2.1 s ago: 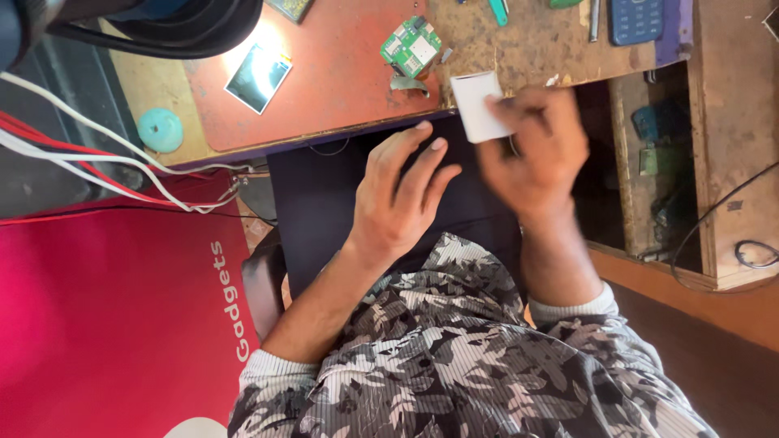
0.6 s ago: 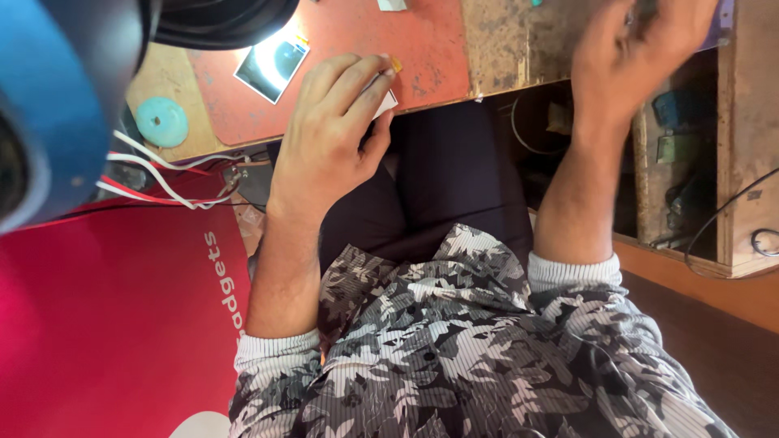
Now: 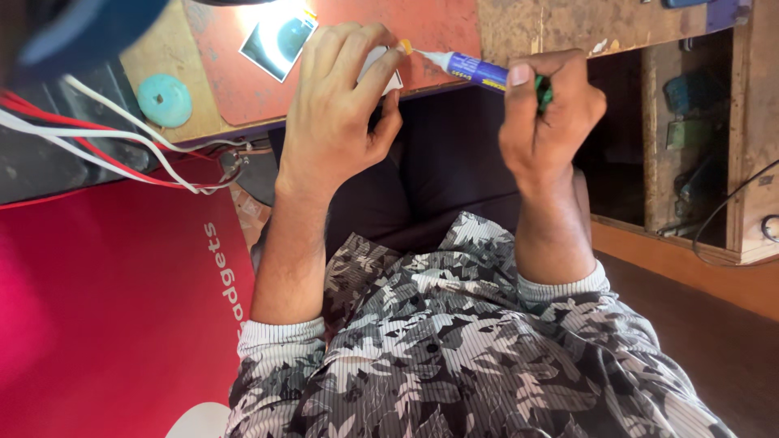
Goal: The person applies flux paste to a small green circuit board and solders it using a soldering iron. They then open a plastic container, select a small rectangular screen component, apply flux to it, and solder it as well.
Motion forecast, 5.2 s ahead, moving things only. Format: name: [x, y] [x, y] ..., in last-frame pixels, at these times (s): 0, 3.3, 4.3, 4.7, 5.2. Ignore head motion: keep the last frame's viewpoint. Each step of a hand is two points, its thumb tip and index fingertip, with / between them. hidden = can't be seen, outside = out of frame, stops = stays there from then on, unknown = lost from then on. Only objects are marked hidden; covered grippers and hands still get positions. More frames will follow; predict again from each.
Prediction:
black soldering iron: hidden hidden [762, 126] [758, 128] [543, 84]
left hand: [387, 95]/[396, 55] [388, 87]/[400, 52] [389, 83]/[402, 49] [396, 80]/[409, 42] [388, 88]/[398, 51]
right hand: [524, 59]/[529, 69] outside [753, 72]/[747, 75] [753, 84]/[749, 74] [483, 60]/[482, 41]

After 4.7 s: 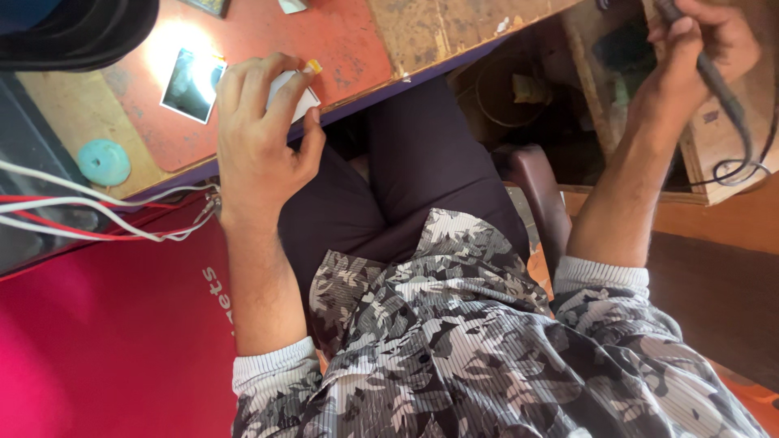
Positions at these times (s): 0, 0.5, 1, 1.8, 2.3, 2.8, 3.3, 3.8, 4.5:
black soldering iron: [699, 58] [460, 72] [433, 83] [432, 80] [428, 76] [428, 77] [430, 79] [430, 80] [433, 85]
left hand: [315, 105]/[312, 68] [311, 113]/[305, 78] [304, 122]/[294, 88] stops
right hand: [680, 16]/[676, 7] [397, 63]/[390, 46] [379, 80]/[366, 64] [374, 75]/[364, 59] [373, 71]/[361, 53] [373, 70]/[360, 53] [374, 72]/[362, 56] [378, 73]/[366, 58] [382, 79]/[368, 62]

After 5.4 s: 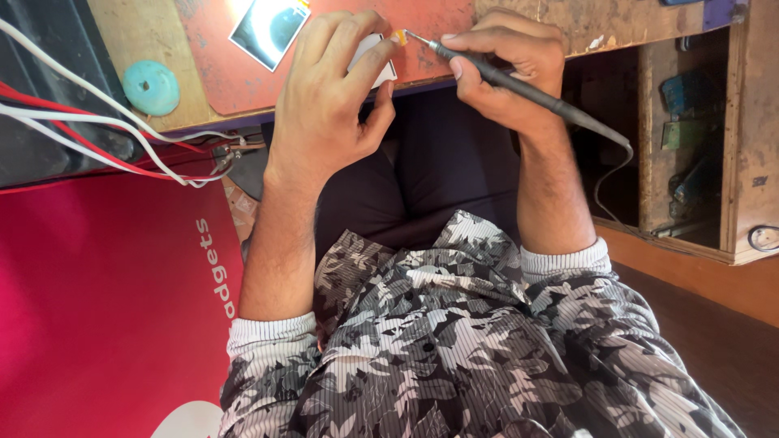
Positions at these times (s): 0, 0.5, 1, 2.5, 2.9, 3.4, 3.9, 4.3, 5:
small white-backed screen with orange ribbon: [372, 62] [373, 63] [373, 62] [373, 63] [364, 56] [361, 49] [358, 48] [356, 44] [350, 43]
left hand: [380, 88]/[388, 54] [380, 87]/[388, 56] [380, 88]/[389, 57] [373, 94]/[390, 53] [373, 62]/[376, 28] [386, 62]/[385, 28] [369, 76]/[388, 49] [362, 82]/[393, 43] [366, 74]/[390, 40]
right hand: [455, 61]/[451, 39] [453, 58]/[449, 37] [457, 62]/[453, 40] [467, 62]/[464, 44] [471, 58]/[471, 41] [460, 69]/[456, 49] [462, 59]/[457, 41] [459, 64]/[456, 45] [452, 79]/[444, 58]

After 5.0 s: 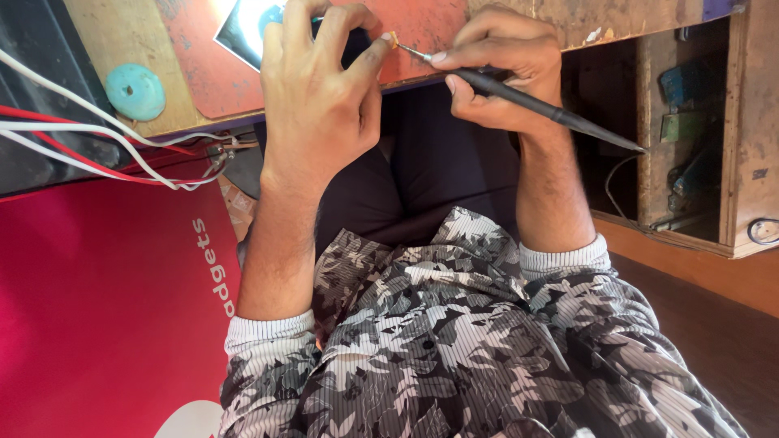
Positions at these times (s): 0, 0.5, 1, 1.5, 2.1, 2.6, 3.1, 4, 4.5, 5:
small white-backed screen with orange ribbon: [344, 44] [343, 44] [344, 43] [347, 44] [348, 45] [347, 45] [348, 44] [350, 45] [345, 24] [331, 54]
black soldering iron: [509, 94] [506, 94] [501, 93] [501, 89] [508, 77] [511, 80] [509, 78] [514, 83] [496, 64] [475, 42]
left hand: [361, 75]/[385, 41] [363, 72]/[386, 36] [364, 76]/[386, 38] [364, 75]/[386, 42] [363, 77]/[387, 44] [365, 75]/[387, 43] [366, 75]/[384, 47] [361, 80]/[386, 49] [345, 33]/outside [341, 33]/outside
right hand: [450, 78]/[441, 57] [447, 76]/[436, 55] [446, 74]/[433, 50] [446, 65]/[437, 43] [456, 55]/[449, 36] [457, 61]/[450, 44] [454, 59]/[449, 41] [460, 63]/[451, 46] unknown

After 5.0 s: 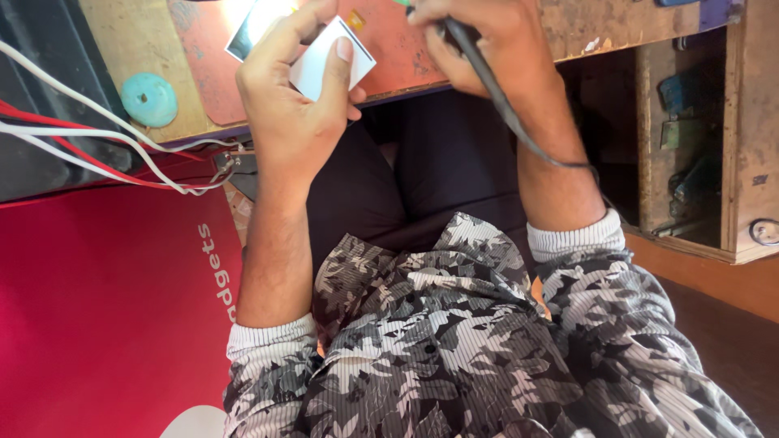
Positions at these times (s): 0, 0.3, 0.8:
small white-backed screen with orange ribbon: [332, 62] [354, 69] [360, 67]
left hand: [342, 42]/[337, 10] [364, 51]/[357, 22] [364, 36]/[355, 15]

